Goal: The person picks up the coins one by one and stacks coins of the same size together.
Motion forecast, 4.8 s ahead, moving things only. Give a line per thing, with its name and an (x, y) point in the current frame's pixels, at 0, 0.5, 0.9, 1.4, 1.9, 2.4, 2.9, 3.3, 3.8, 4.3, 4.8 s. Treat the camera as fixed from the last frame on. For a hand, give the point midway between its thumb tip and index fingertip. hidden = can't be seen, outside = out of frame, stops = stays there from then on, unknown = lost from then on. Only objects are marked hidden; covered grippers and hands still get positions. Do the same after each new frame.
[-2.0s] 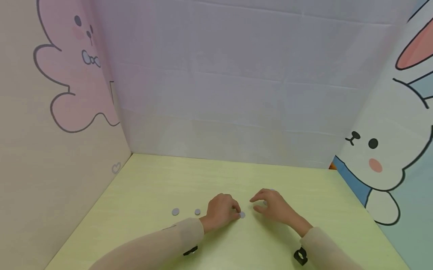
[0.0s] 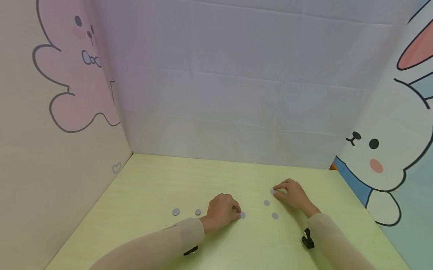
small silver coin: (273, 192) (273, 192) (272, 192) (268, 194) (258, 201) (248, 210) (244, 213) stops
right hand: (272, 192) (271, 192) (272, 192) (268, 195) (258, 201) (248, 210) (243, 214) stops

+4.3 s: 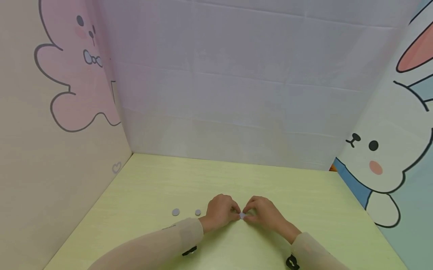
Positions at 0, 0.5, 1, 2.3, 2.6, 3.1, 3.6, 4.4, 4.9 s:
small silver coin: (266, 203) (266, 203) (266, 203) (266, 203) (266, 203) (264, 207) (263, 213) (261, 216) (261, 217)
right hand: (243, 216) (243, 215) (243, 215) (266, 204) (266, 205) (264, 208) (262, 214) stops

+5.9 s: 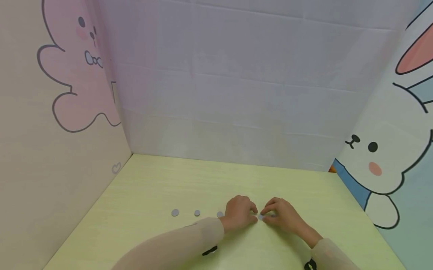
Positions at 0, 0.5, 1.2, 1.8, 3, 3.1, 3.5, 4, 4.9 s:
small silver coin: (274, 217) (274, 217) (274, 217) (274, 217) (273, 217) (273, 217) (273, 217) (269, 216) (261, 216)
right hand: (261, 218) (261, 217) (263, 217) (275, 217) (272, 218) (272, 218) (272, 218) (268, 217) (261, 216)

